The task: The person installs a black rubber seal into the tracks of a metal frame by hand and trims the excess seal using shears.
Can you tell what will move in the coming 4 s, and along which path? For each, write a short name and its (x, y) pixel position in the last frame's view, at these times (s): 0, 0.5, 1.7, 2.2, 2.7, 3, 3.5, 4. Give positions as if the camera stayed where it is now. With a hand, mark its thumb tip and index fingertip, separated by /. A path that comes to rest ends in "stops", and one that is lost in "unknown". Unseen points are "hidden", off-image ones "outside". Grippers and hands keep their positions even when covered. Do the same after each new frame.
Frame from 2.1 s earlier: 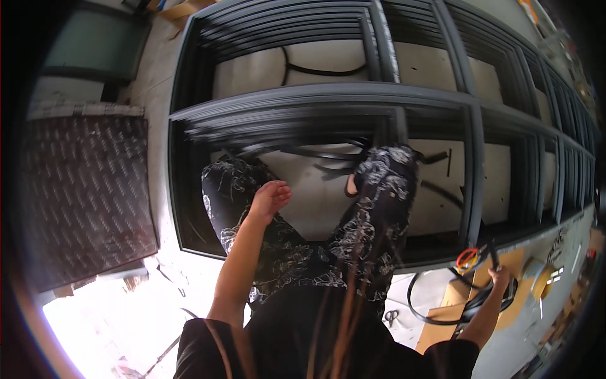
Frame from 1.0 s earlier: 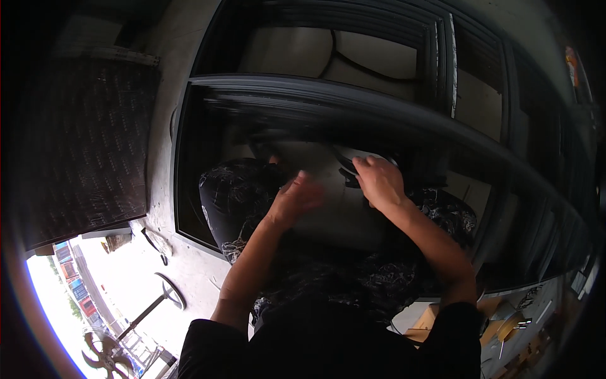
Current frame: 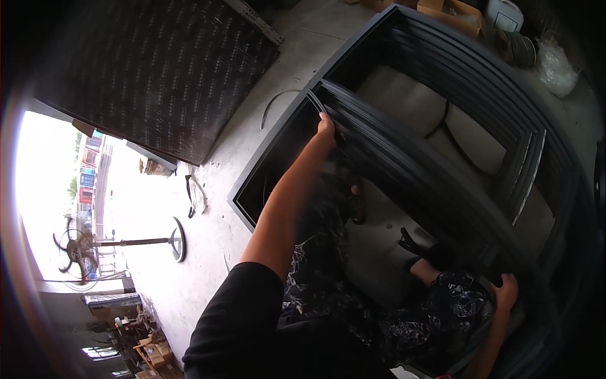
long black rubber seal strip: (417, 204) (427, 198) (496, 259) (484, 261) stops
left hand: (323, 111)/(334, 121) (336, 116)/(344, 120) (535, 253)/(535, 246) (527, 277)/(538, 257) (527, 271)/(532, 253) stops
right hand: (495, 283)/(502, 277) (490, 283)/(497, 275) (505, 270)/(516, 269) (503, 265)/(499, 259) (504, 256)/(498, 251) stops

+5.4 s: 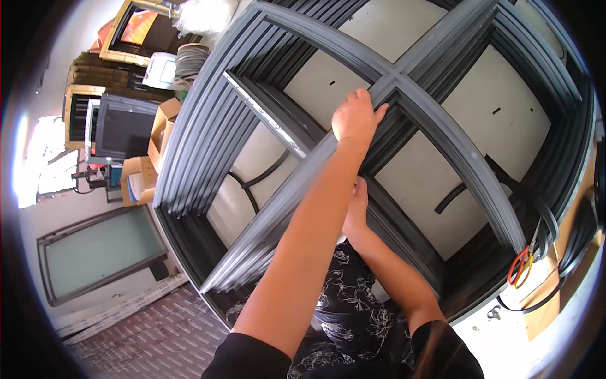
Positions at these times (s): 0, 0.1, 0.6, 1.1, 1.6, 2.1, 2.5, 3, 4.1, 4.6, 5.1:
long black rubber seal strip: hidden hidden (316, 236) (300, 230) (282, 230) (282, 231) (278, 231) (276, 261) (241, 263) (240, 263) (233, 270)
gray metal window frame: (377, 93) (377, 93) (377, 93) (377, 93) (377, 93) (377, 93) (377, 93) (377, 93) (311, 161) (310, 165) (289, 178)
left hand: (384, 107)/(361, 102) (387, 107)/(364, 101) (319, 256)/(304, 229) (284, 257)/(279, 253) (278, 249)/(271, 242) (287, 242)/(283, 242) (283, 236)/(281, 236) (283, 228)/(286, 232) (232, 274)/(231, 272) (234, 272)/(233, 271) (228, 279)/(228, 278)
right hand: (341, 176)/(338, 175) (345, 183)/(340, 184) (346, 163)/(340, 178) (363, 155)/(359, 137) (357, 139)/(338, 123) (336, 159)/(325, 142) (297, 204)/(283, 189) (279, 215)/(269, 210) (253, 245)/(241, 237) (247, 250)/(237, 245) (236, 259)/(228, 254)

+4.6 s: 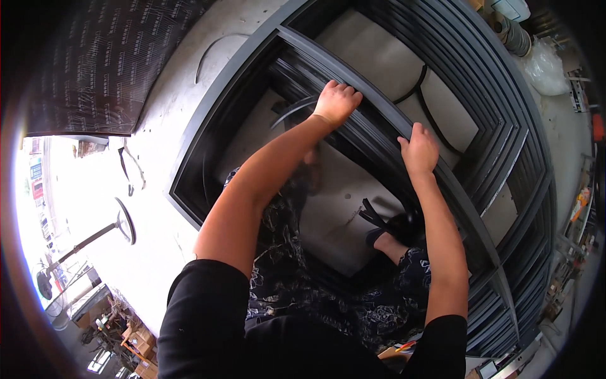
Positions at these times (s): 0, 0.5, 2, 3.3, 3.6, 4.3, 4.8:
long black rubber seal strip: (377, 121) (355, 101) hidden hidden (315, 68) (311, 66) hidden
gray metal window frame: (447, 178) (441, 159) (424, 113) (426, 123) (427, 128) (425, 136) (424, 132)
left hand: (351, 102)/(352, 101) (327, 85)/(329, 85) (217, 151)/(204, 156) (269, 163)/(265, 159) (287, 49)/(286, 60) (290, 46)/(294, 55) (262, 43)/(262, 46)
right hand: (402, 138)/(416, 132) (379, 112)/(391, 105) (324, 67)/(341, 57) stops

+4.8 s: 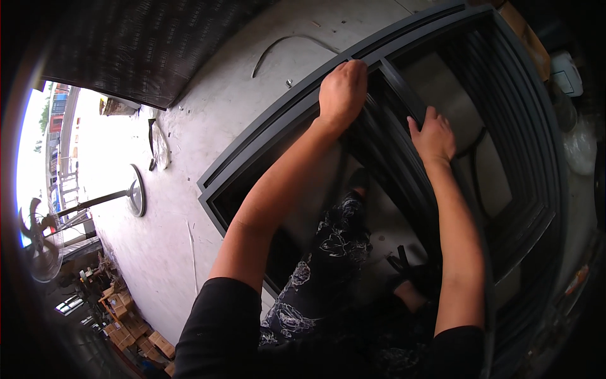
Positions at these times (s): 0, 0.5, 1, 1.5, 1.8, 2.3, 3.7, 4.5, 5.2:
gray metal window frame: (464, 189) (463, 164) (464, 156) (469, 151) (469, 157) (466, 162) (466, 215) (476, 269) (469, 262)
left hand: (361, 72)/(358, 74) (330, 77)/(315, 96) (329, 79)/(316, 97) (331, 77)/(318, 96) (329, 78)/(317, 97) (326, 77)/(316, 95) (316, 76)/(308, 90) (346, 89)/(337, 77) (465, 228)/(479, 218)
right hand: (413, 118)/(429, 117) (399, 97)/(416, 94) (391, 84)/(406, 79) (392, 78)/(403, 72) (396, 94)/(410, 76) (394, 87)/(406, 80) (415, 127)/(433, 116) (477, 271)/(492, 264) (468, 240)/(482, 236)

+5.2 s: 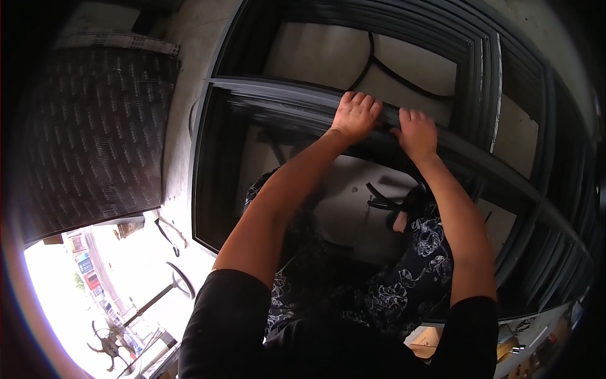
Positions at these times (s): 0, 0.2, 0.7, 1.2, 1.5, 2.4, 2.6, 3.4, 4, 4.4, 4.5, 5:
long black rubber seal strip: (386, 125) (386, 126) (394, 128) (395, 127) (390, 124) (387, 126) (385, 124) (420, 145) (427, 146) stops
left hand: (378, 122)/(378, 103) (374, 124)/(380, 101) (378, 121)/(388, 105) (387, 120)/(394, 105) (374, 119)/(382, 97) (356, 114)/(365, 96) (358, 116)/(365, 95) (437, 150)/(437, 133) (440, 150)/(435, 131) stops
right hand: (395, 129)/(403, 115) (398, 130)/(399, 107) (406, 124)/(400, 108) (404, 121)/(402, 107) (403, 130)/(403, 105) (422, 131)/(419, 115) (424, 131)/(419, 112) (447, 153)/(458, 140) (459, 157)/(469, 148) (464, 161)/(475, 151) (471, 165)/(483, 154) (470, 166)/(483, 156)

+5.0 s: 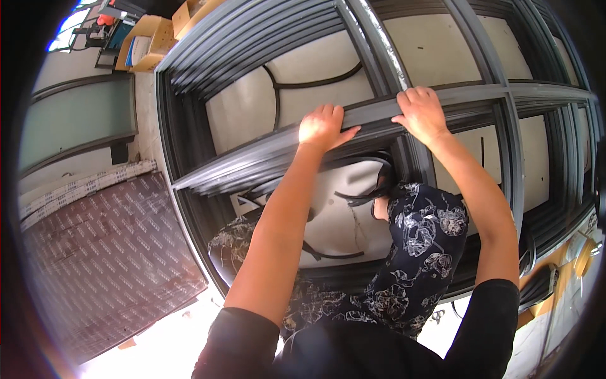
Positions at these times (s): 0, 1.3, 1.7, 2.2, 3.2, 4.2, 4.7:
long black rubber seal strip: (369, 126) (369, 128) (370, 129) (359, 116) (316, 131) hidden hidden
bundle of black rubber strips: (383, 180) (383, 180) (383, 180) (383, 180) (362, 190) (305, 180) (319, 168)
left hand: (355, 129)/(335, 117) (354, 132)/(334, 120) (354, 131)/(334, 119) (340, 131)/(334, 115) (229, 255)/(221, 251) (236, 246)/(227, 244) (260, 247)/(248, 239)
right hand: (400, 119)/(404, 100) (425, 116)/(431, 100) (389, 111)/(387, 104) (388, 104)/(384, 98) (366, 189)/(363, 183) (324, 199)/(322, 178) (328, 166)/(329, 144)

